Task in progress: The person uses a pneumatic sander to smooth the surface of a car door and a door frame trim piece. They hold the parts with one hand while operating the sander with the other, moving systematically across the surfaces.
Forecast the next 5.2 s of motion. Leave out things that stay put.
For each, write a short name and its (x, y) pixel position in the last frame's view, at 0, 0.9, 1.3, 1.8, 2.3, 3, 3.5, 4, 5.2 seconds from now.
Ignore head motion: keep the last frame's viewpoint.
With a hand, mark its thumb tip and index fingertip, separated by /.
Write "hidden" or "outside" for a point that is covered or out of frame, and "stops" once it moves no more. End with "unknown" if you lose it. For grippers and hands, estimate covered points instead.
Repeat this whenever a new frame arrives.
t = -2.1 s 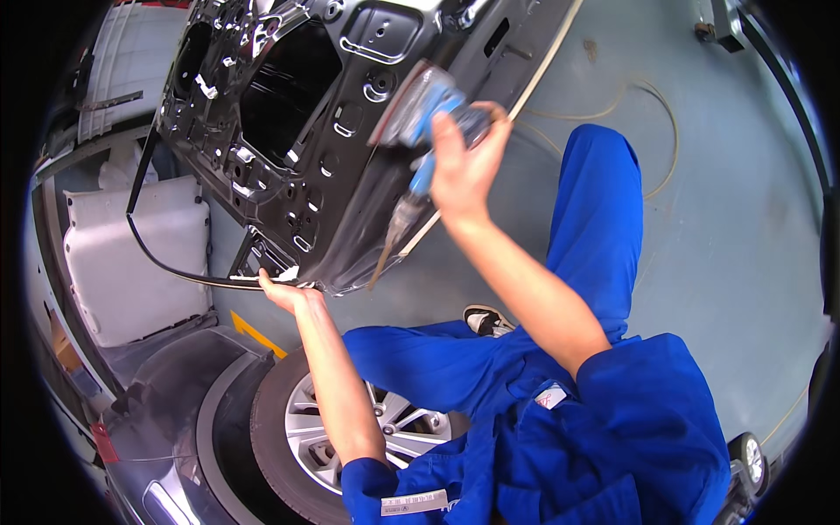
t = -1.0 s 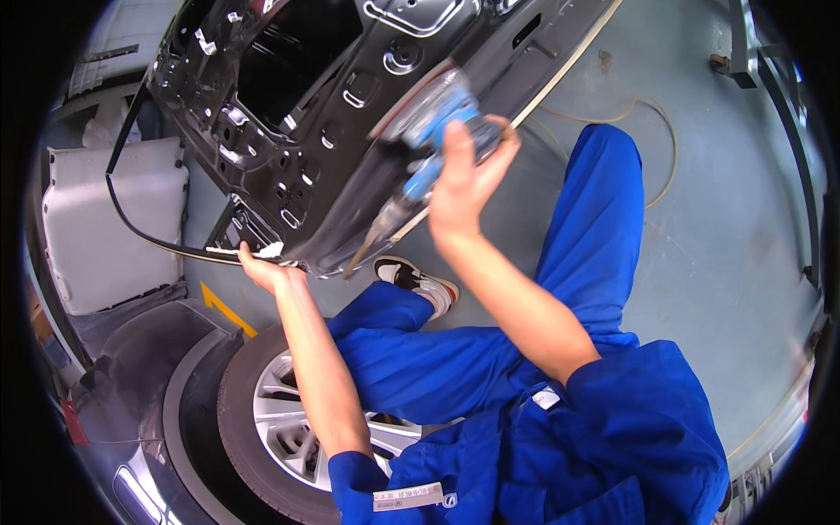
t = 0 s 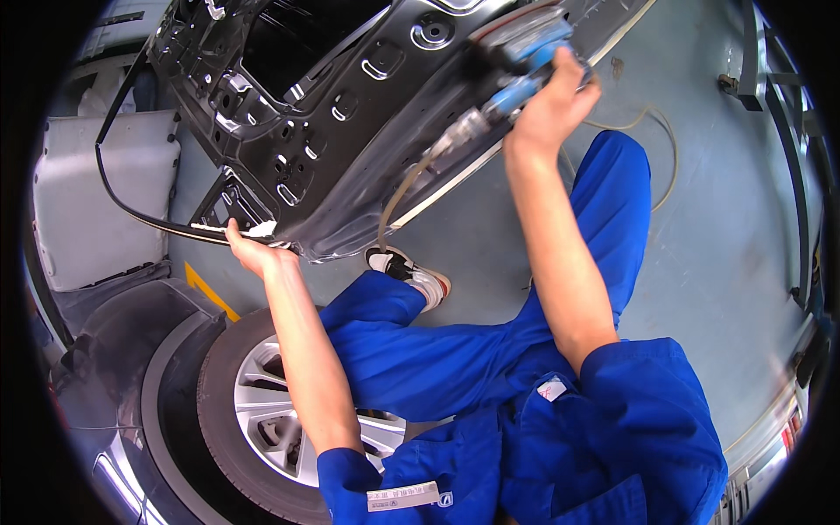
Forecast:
blue pneumatic sander: (535, 47) (473, 87) (458, 99) (456, 97) (463, 94) (457, 93) (551, 10) (532, 30) (546, 16)
left hand: (232, 219)/(242, 208) (231, 220)/(241, 209) (232, 220)/(243, 210) (231, 222)/(242, 212) (232, 222)/(243, 210) (333, 29)/(340, 32) (331, 28)/(332, 38) stops
right hand: (567, 52)/(572, 56) (493, 88)/(527, 86) (465, 106)/(501, 97) (471, 102)/(509, 96) (469, 102)/(510, 92) (450, 103)/(494, 95) (563, 2)/(581, 22) (551, 33)/(573, 49) (550, 19)/(576, 35)

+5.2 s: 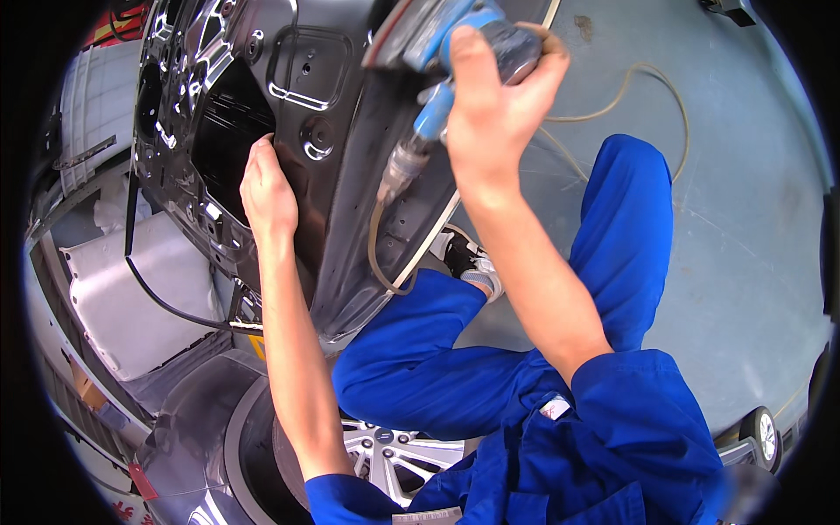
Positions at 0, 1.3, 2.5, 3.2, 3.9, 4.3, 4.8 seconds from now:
blue pneumatic sander: (453, 37) (428, 80) outside outside outside outside outside
right hand: (453, 43)/(506, 37) (426, 93)/(477, 66) outside outside outside outside outside

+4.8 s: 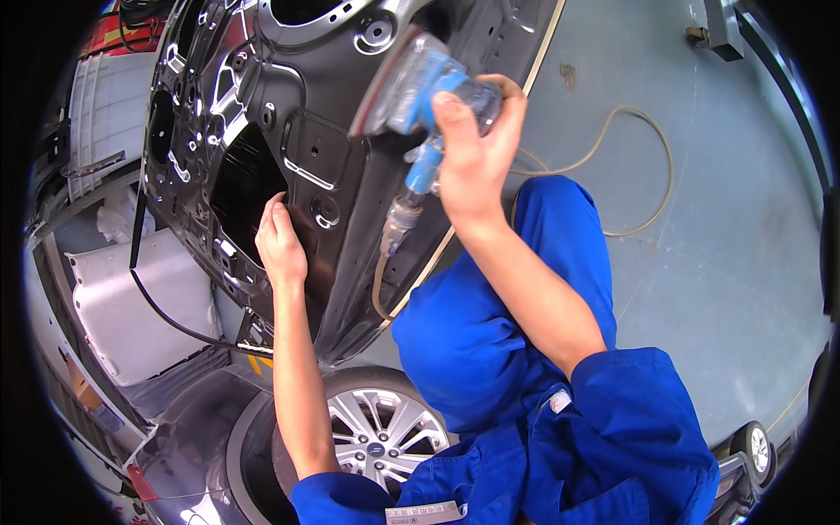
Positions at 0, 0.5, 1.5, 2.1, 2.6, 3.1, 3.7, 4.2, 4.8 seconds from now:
blue pneumatic sander: (427, 92) (438, 94) (436, 101) (464, 81) (433, 121) (487, 83) (453, 57) (473, 50) (512, 11)
left hand: (275, 204)/(283, 196) (275, 206)/(281, 196) (275, 206)/(283, 196) (280, 202)/(285, 192) (283, 200)/(287, 191) (292, 197)/(294, 189) (284, 199)/(286, 191) stops
right hand: (443, 95)/(482, 78) (454, 103)/(490, 83) (439, 106)/(482, 76) (461, 100)/(464, 49) (440, 148)/(422, 97) (485, 97)/(482, 46) (469, 59)/(488, 28) (489, 49)/(515, 27) (540, 16)/(560, 4)

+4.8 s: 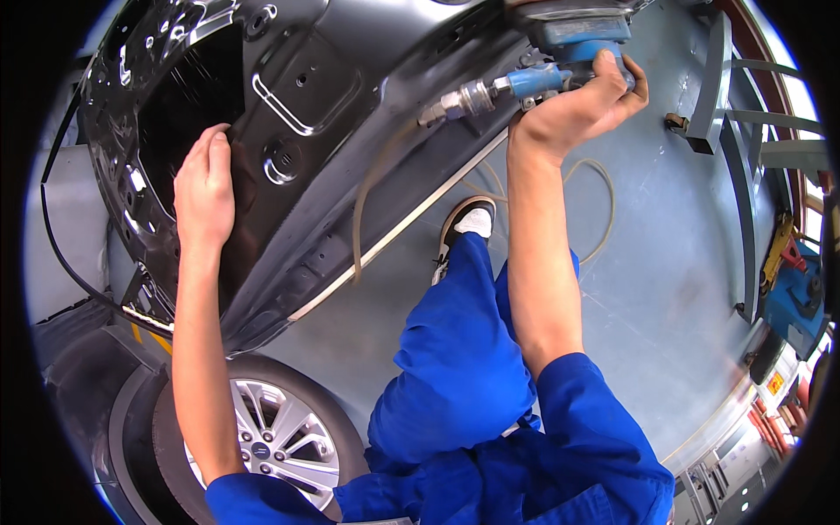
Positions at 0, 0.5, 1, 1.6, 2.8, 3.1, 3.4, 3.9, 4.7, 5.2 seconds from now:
blue pneumatic sander: (580, 39) (576, 37) (570, 37) (545, 49) (503, 43) (552, 29) (580, 34) (567, 44) (572, 39) (552, 51)
right hand: (609, 58)/(623, 57) (619, 54)/(620, 40) (617, 45)/(618, 38) (577, 57)/(592, 58) (529, 42)/(569, 45) (573, 24)/(604, 37) (618, 46)/(627, 50) (602, 67)/(608, 62) (602, 56)/(610, 63) (584, 73)/(586, 75)

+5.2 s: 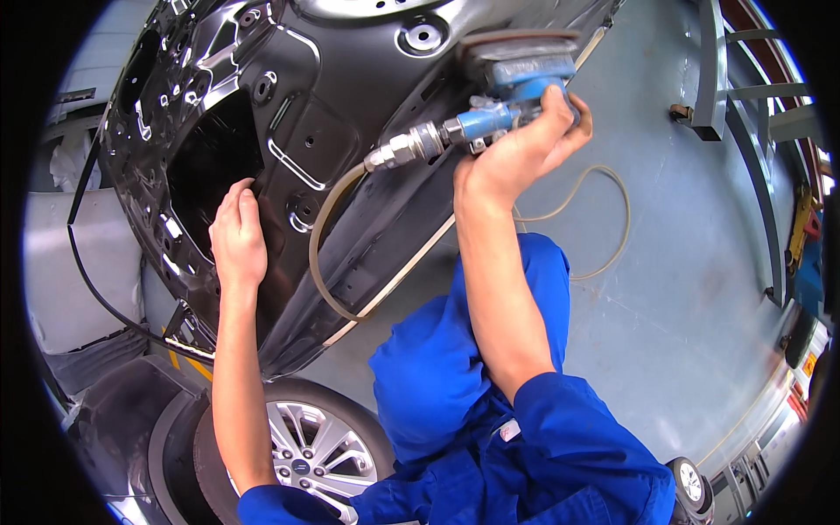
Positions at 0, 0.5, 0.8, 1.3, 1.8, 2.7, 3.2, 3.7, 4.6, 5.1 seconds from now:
blue pneumatic sander: (528, 76) (543, 65) (560, 64) (569, 98) (787, 135) (570, 31) (572, 47) (515, 84) (513, 95) (504, 92)
right hand: (559, 94)/(566, 93) (573, 84)/(578, 84) (588, 83)/(590, 82) (590, 103)/(618, 99) unknown

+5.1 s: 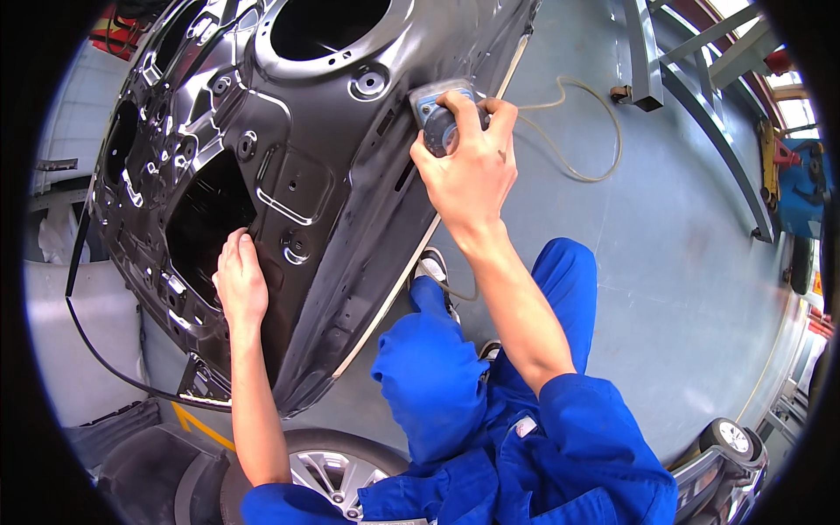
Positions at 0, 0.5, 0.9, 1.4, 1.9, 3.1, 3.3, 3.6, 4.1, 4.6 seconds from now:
blue pneumatic sander: (444, 115) (445, 118) (440, 104) (442, 107) (442, 111) (438, 122) (406, 133) (432, 68) (416, 34) (348, 89)
right hand: (426, 138)/(445, 101) (428, 139)/(448, 102) (427, 126)/(445, 87) (429, 133)/(443, 94) (435, 135)/(437, 94) (432, 149)/(438, 112) (410, 171)/(410, 125) (424, 83)/(432, 40) (415, 52)/(416, 1) (345, 96)/(324, 48)

